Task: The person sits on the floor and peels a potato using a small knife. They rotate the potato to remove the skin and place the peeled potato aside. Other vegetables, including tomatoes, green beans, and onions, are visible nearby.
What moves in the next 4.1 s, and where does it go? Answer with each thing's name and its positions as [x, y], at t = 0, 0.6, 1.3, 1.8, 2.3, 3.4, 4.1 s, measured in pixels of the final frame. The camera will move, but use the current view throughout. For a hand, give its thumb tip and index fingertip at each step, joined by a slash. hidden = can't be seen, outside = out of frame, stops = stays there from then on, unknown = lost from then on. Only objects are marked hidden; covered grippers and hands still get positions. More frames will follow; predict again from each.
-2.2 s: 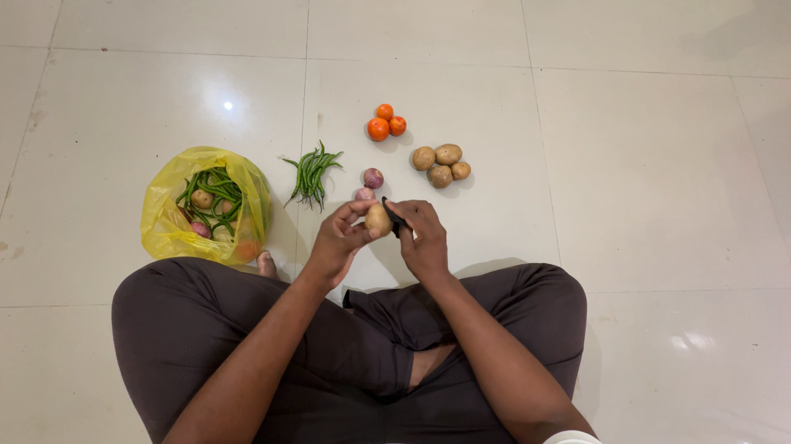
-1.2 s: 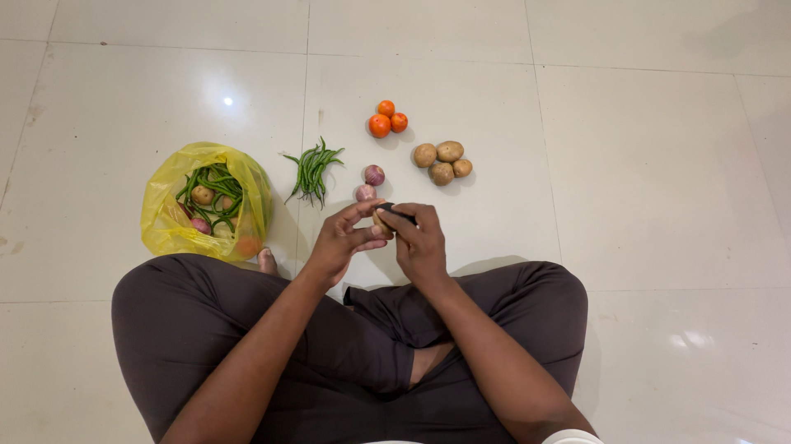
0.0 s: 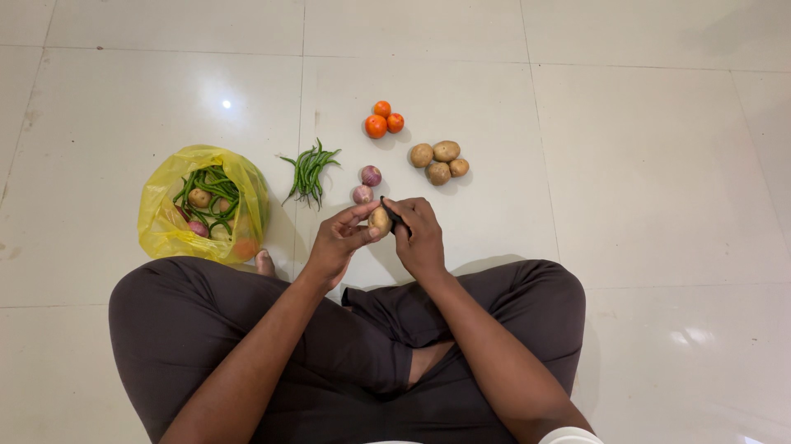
left hand: [375, 231]/[377, 205] [375, 232]/[375, 200] [377, 234]/[375, 202] [375, 229]/[368, 196] [365, 218]/[369, 208] [373, 224]/[378, 208] [380, 242]/[378, 212]

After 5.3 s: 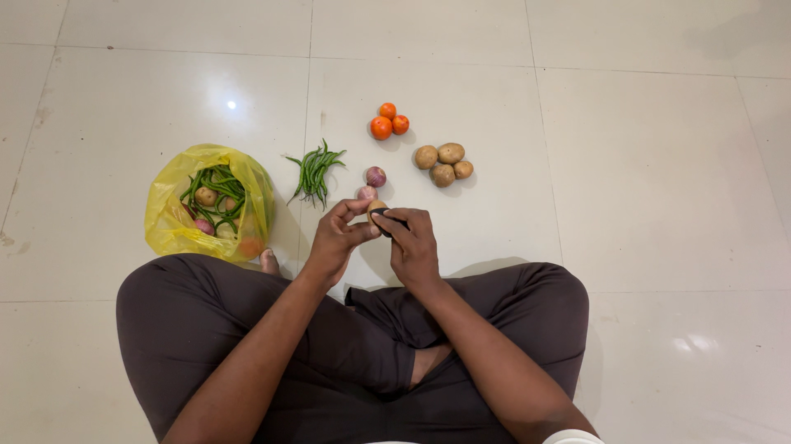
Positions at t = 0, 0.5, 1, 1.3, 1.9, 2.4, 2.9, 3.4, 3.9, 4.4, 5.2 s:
light brown potato: [377, 213] [381, 216] [375, 215] [376, 219] [382, 217] [376, 221] [387, 230] [381, 227] [380, 228] [376, 227] [375, 215]
left hand: [374, 230]/[371, 206] [377, 232]/[373, 200] [372, 219]/[373, 208] [373, 220]/[378, 212] [378, 233]/[376, 205] [366, 211]/[371, 218] [382, 240]/[382, 219] [380, 240]/[379, 209] [383, 244]/[379, 210] [380, 240]/[372, 200] [365, 213]/[367, 196]
right hand: [394, 231]/[377, 214] [404, 222]/[393, 197] [399, 229]/[385, 212] [397, 227]/[384, 210] [406, 221]/[390, 198] [395, 229]/[378, 205] [402, 226]/[384, 206] [390, 226]/[378, 207] [394, 230]/[378, 211] [390, 236]/[374, 217] [401, 223]/[390, 203]

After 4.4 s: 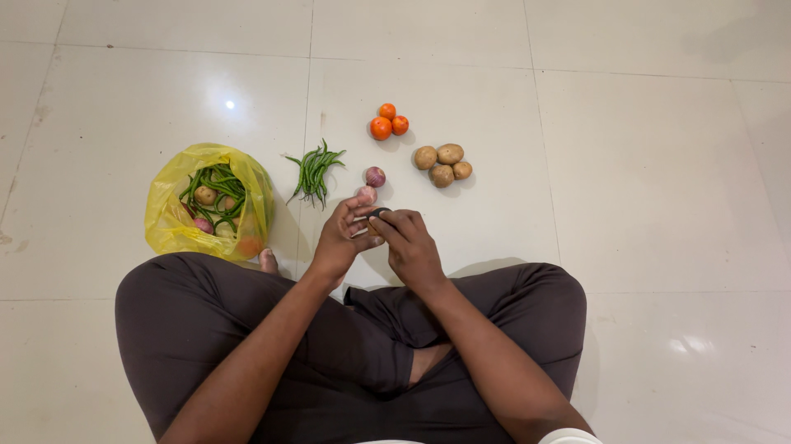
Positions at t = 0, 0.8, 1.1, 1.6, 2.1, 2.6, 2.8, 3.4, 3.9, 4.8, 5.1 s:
light brown potato: [376, 227] [375, 215] [375, 217] [366, 230] [356, 226] [375, 222] [365, 212] [371, 217] [365, 210] [371, 215] [380, 224]
small black cloth: [379, 215] [394, 218] [385, 218] [410, 210] [388, 225] [394, 216] [381, 225] [381, 218] [379, 216] [381, 217] [389, 216]
left hand: [380, 241]/[371, 201] [364, 214]/[367, 196] [365, 215]/[374, 204] [365, 215]/[369, 210] [376, 221]/[376, 220] [370, 216]/[380, 206] [368, 219]/[367, 198] [380, 236]/[374, 206] [371, 222]/[368, 204] [376, 231]/[370, 204] [382, 243]/[379, 207]
right hand: [390, 237]/[374, 217] [401, 224]/[390, 203] [397, 227]/[383, 209] [418, 204]/[416, 194] [394, 215]/[388, 207] [394, 217]/[391, 201] [390, 234]/[375, 211] [391, 233]/[375, 215] [388, 230]/[372, 213] [394, 228]/[378, 208] [399, 223]/[384, 201]

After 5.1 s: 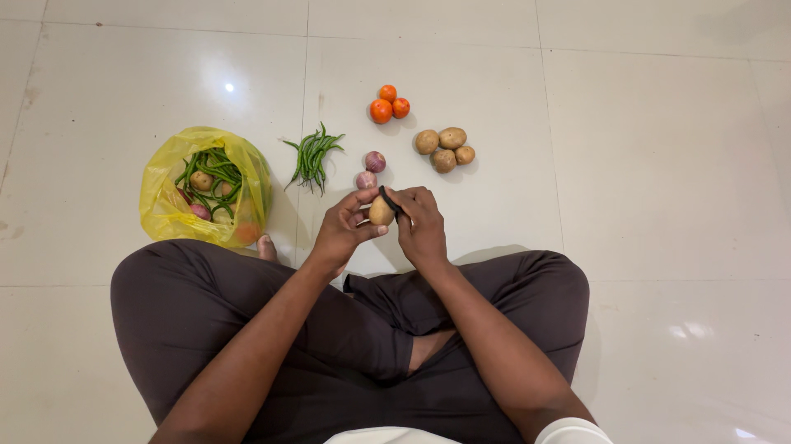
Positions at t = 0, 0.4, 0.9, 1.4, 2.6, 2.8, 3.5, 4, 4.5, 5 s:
light brown potato: [382, 211] [372, 203] [380, 207] [375, 207] [348, 193] [354, 200] [342, 206] [366, 190] [389, 205] [391, 201]
small black cloth: [392, 203] [384, 203] [394, 208] [387, 207] [386, 230] [377, 239] [392, 246] [421, 207] [419, 204] [407, 206]
left hand: [384, 231]/[381, 194] [378, 218]/[373, 193] [382, 226]/[378, 193] [378, 220]/[377, 198] [348, 186]/[350, 183] [356, 194]/[354, 188] [346, 201]/[341, 193] [355, 176]/[369, 174] [377, 199]/[389, 191] [397, 214]/[395, 185]
right hand: [402, 210]/[387, 188] [392, 222]/[377, 201] [402, 209]/[390, 188] [402, 218]/[386, 198] [397, 235]/[382, 230] [388, 244]/[371, 237] [409, 250]/[388, 242] [425, 203]/[419, 191] [426, 202]/[421, 184] [414, 215]/[405, 190]

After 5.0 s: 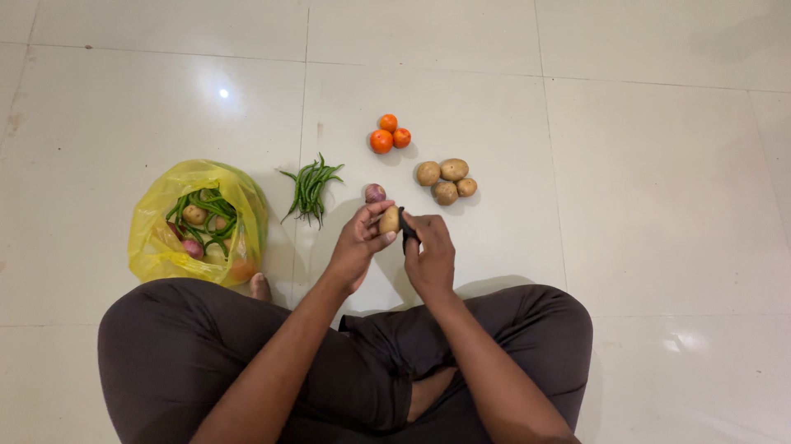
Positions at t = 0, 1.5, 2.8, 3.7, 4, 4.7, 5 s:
small black cloth: [407, 229] [396, 233] [390, 231] [393, 225] [402, 226] [392, 223] [396, 222]
left hand: [396, 236]/[394, 204] [392, 245]/[391, 214] [387, 239]/[386, 214] [386, 232]/[373, 213] [388, 239]/[378, 215] [388, 244]/[382, 207] [390, 248]/[381, 207]
right hand: [414, 237]/[404, 213] [408, 245]/[392, 227] [401, 243]/[385, 227] [405, 238]/[391, 216] [410, 231]/[397, 206] [405, 236]/[390, 216] [406, 231]/[392, 211]

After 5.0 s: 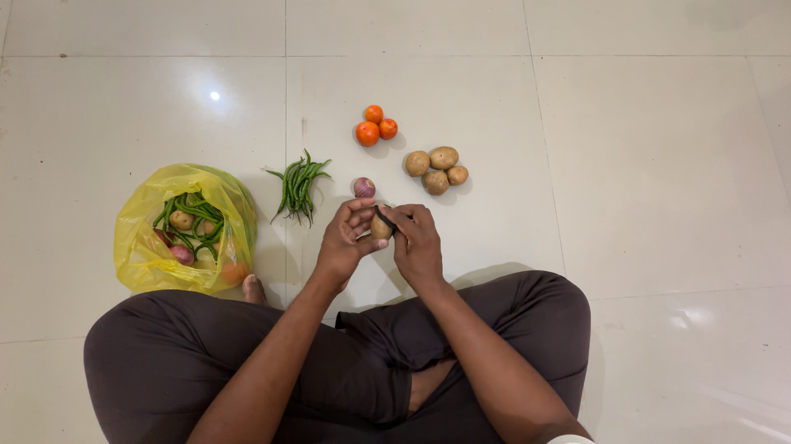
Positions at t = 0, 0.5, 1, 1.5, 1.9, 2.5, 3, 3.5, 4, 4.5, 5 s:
light brown potato: [382, 224] [370, 208] [381, 217] [384, 224] [379, 222] [386, 227] [374, 212] [382, 221] [374, 209] [388, 218] [384, 217]
small black cloth: [387, 218] [403, 221] [392, 211] [389, 212] [388, 207] [401, 227] [392, 246] [391, 219] [389, 224] [401, 220] [397, 219]
left hand: [384, 245]/[373, 204] [367, 217]/[362, 194] [382, 235]/[378, 197] [387, 243]/[381, 206] [383, 227]/[381, 204] [389, 243]/[377, 204] [357, 207]/[367, 202] [374, 223]/[378, 204] [366, 211]/[369, 195] [378, 224]/[381, 203] [378, 218]/[377, 206]
right hand: [399, 227]/[383, 207] [412, 222]/[403, 202] [401, 222]/[388, 196] [401, 221]/[383, 203] [398, 224]/[381, 209] [407, 227]/[390, 211] [400, 243]/[381, 230] [403, 229]/[388, 206] [399, 234]/[387, 207] [410, 223]/[395, 199] [403, 228]/[391, 203]

